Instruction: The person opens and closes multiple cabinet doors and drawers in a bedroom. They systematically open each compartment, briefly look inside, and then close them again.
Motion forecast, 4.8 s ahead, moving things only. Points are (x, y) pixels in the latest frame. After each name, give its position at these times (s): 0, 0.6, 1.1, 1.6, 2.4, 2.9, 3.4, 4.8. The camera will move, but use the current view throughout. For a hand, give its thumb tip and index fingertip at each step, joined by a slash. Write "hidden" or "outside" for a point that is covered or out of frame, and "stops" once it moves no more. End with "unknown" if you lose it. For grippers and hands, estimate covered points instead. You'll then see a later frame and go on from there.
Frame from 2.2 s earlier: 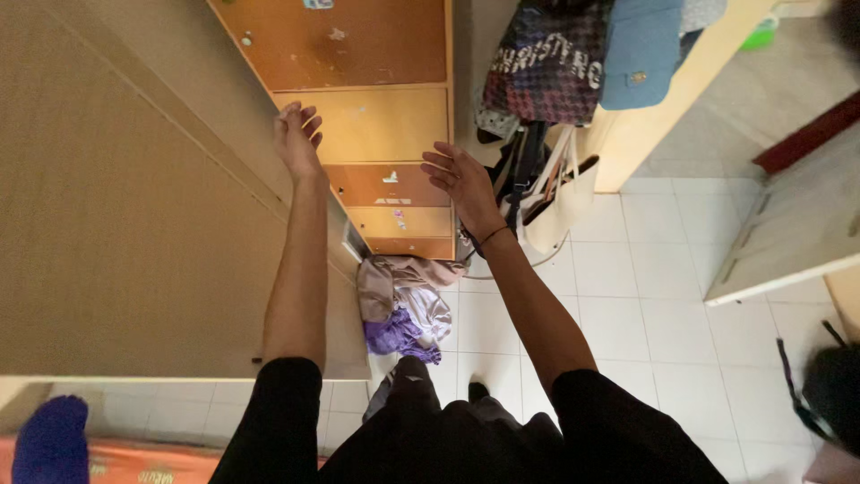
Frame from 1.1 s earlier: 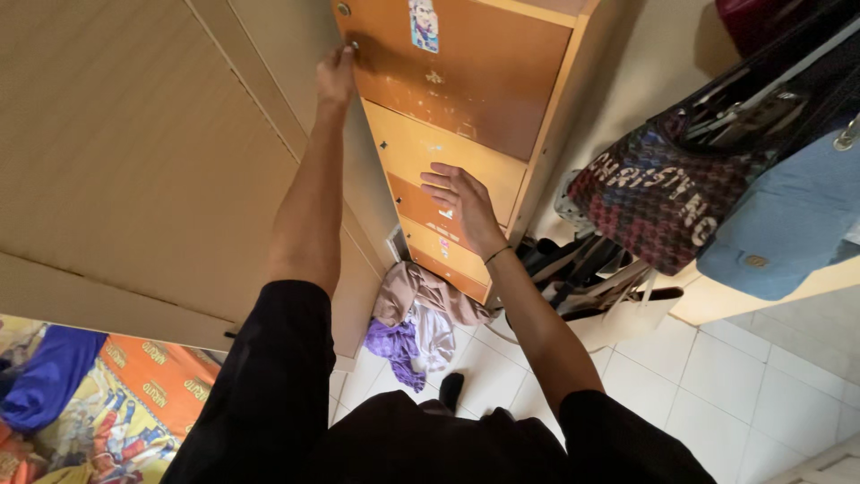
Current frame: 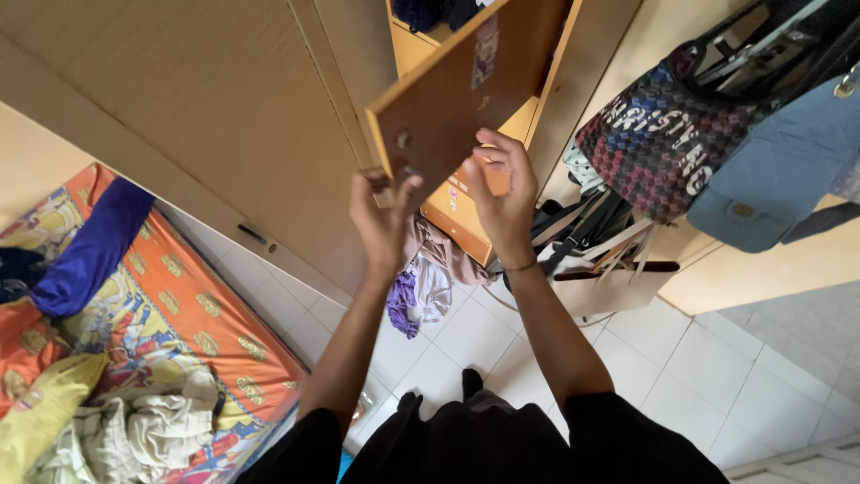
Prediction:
orange-brown cabinet door with portrait sticker and lock: (470, 87) (557, 134) (614, 132) (636, 149) stops
plain yellow cabinet door: (519, 124) (519, 124) (519, 124) (519, 124) (519, 124) (519, 124) (441, 71) (485, 220)
left hand: (417, 179)/(390, 180) (469, 247)/(470, 228) (466, 244)/(472, 230) (421, 234)/(424, 234) (361, 177)/(366, 178) (370, 143)/(376, 145) (355, 141)/(361, 144) (454, 276)/(466, 268)
right hand: (469, 162)/(485, 135) (547, 211)/(565, 198) (671, 210)/(670, 191) (654, 255)/(697, 262) (418, 139)/(414, 146) (410, 82)/(408, 86) (398, 93)/(402, 96) (488, 270)/(501, 266)

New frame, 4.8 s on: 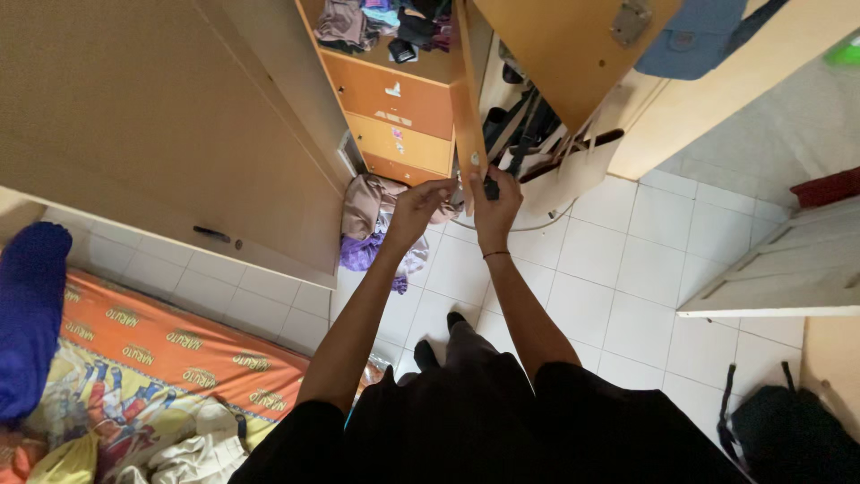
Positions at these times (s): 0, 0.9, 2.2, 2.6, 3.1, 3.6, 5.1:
plain yellow cabinet door: (465, 114) (499, 100) hidden (513, 99) (513, 99) hidden hidden
orange cabinet door with white stickers: (390, 97) (390, 97) (390, 97) (390, 97) (408, 121) (394, 162) (483, 175)
left hand: (444, 194)/(452, 183) (404, 193)/(411, 183) (348, 166)/(350, 157) (338, 151)/(338, 143) (334, 140)/(335, 132) (333, 148)/(325, 136) (497, 215)/(499, 197)
right hand: (474, 175)/(485, 167) (552, 164)/(580, 160) (384, 164)/(388, 145) (356, 129)/(357, 112) (338, 92)/(334, 70) (335, 139)/(335, 131) (515, 208)/(520, 201)

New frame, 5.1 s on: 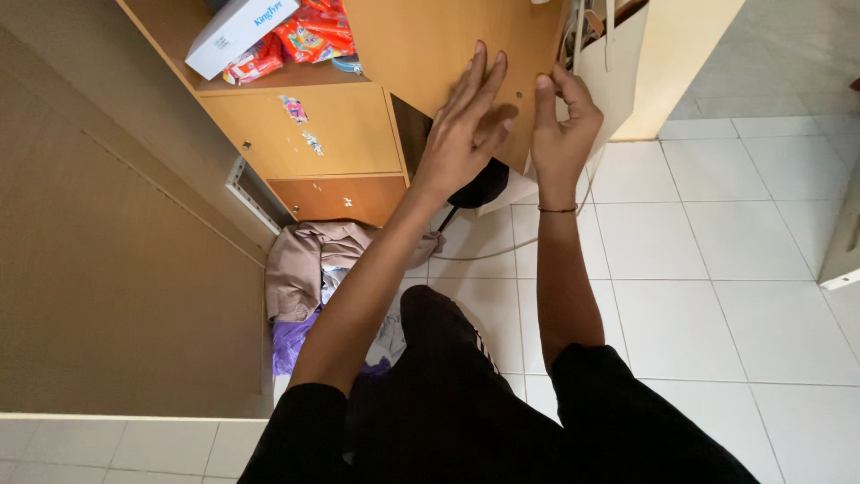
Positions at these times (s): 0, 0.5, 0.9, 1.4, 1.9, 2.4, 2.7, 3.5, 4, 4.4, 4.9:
orange cabinet door with white stickers: (450, 60) (464, 64) (549, 107) stops
yellow cabinet door with pink sticker: (306, 132) (306, 132) (306, 132) (306, 132) (309, 115) (300, 153) (346, 168) (441, 159) (448, 162) (459, 163) (459, 163)
left hand: (508, 124)/(499, 57) (483, 122)/(481, 62) (327, 151)/(327, 140) (213, 203)/(220, 194) (217, 196)/(221, 186) (223, 205)/(219, 193) (325, 248)/(320, 231) (494, 204)/(493, 175) (465, 217)/(471, 203) (364, 242)/(368, 233) (301, 267)/(299, 262)
right hand: (543, 78)/(547, 63) (547, 76)/(578, 44) (378, 147)/(381, 134) (263, 168)/(254, 143) (263, 168)/(252, 145) (272, 239)/(276, 232) (337, 266)/(348, 237) (516, 190)/(520, 181) (517, 185)/(534, 167) (432, 229)/(436, 215) (333, 236)/(334, 219)

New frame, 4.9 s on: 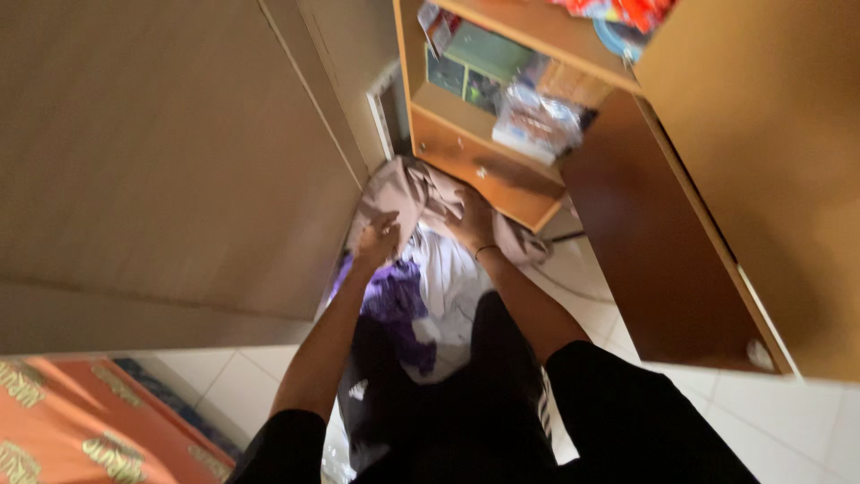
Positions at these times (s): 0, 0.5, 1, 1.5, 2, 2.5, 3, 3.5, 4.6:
small orange cabinet door with butterfly sticker: (484, 172) (484, 172) (484, 172) (474, 154) (466, 180) (499, 252) (537, 275) (569, 265) (625, 286)
bundle of beige and white clothes: (430, 222) (430, 227) (433, 298) (437, 315) stops
left hand: (398, 226)/(397, 215) (390, 180)/(388, 164) (400, 203)/(398, 191) (386, 187)/(386, 175) (383, 188)/(375, 167) (445, 276)/(452, 266) (518, 314)/(518, 303) (510, 328)/(509, 311) (524, 304)/(519, 268)
right hand: (446, 210)/(456, 191) (400, 224)/(412, 211) (403, 331)/(412, 305) (422, 148)/(420, 147) (399, 191)/(400, 201) (429, 298)/(449, 291) (498, 344)/(508, 327) (583, 350)/(590, 328) (586, 366)/(553, 337)

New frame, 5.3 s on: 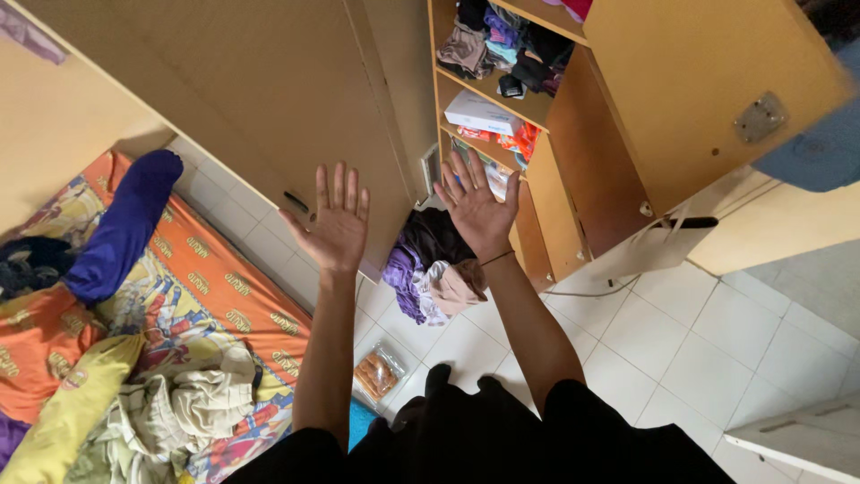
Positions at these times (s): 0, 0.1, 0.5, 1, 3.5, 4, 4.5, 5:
left hand: (277, 211)/(321, 167) (273, 223)/(316, 174) (254, 327)/(283, 258) outside unknown
right hand: (519, 171)/(470, 148) (515, 169)/(463, 148) (448, 190)/(390, 193) (290, 376)/(252, 427) outside outside outside outside

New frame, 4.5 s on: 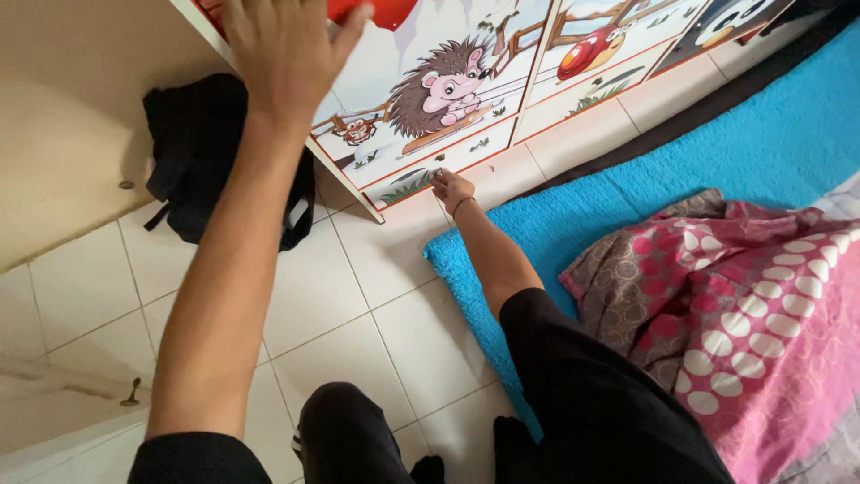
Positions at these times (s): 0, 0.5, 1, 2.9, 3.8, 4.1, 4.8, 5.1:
white drawer with grass print: (439, 165) (442, 162) (459, 197) (505, 227) stops
red wardrobe door with hedgehog cartoon: (410, 74) (410, 74) (410, 74) outside hidden hidden hidden hidden
left hand: (345, 21)/outside (379, 64)/outside (377, 69)/(341, 19) (442, 68)/outside unknown
right hand: (443, 166)/(438, 168) (444, 165)/(438, 170) (458, 200)/(454, 208) outside (547, 383)/(549, 176) outside/(499, 413) unknown

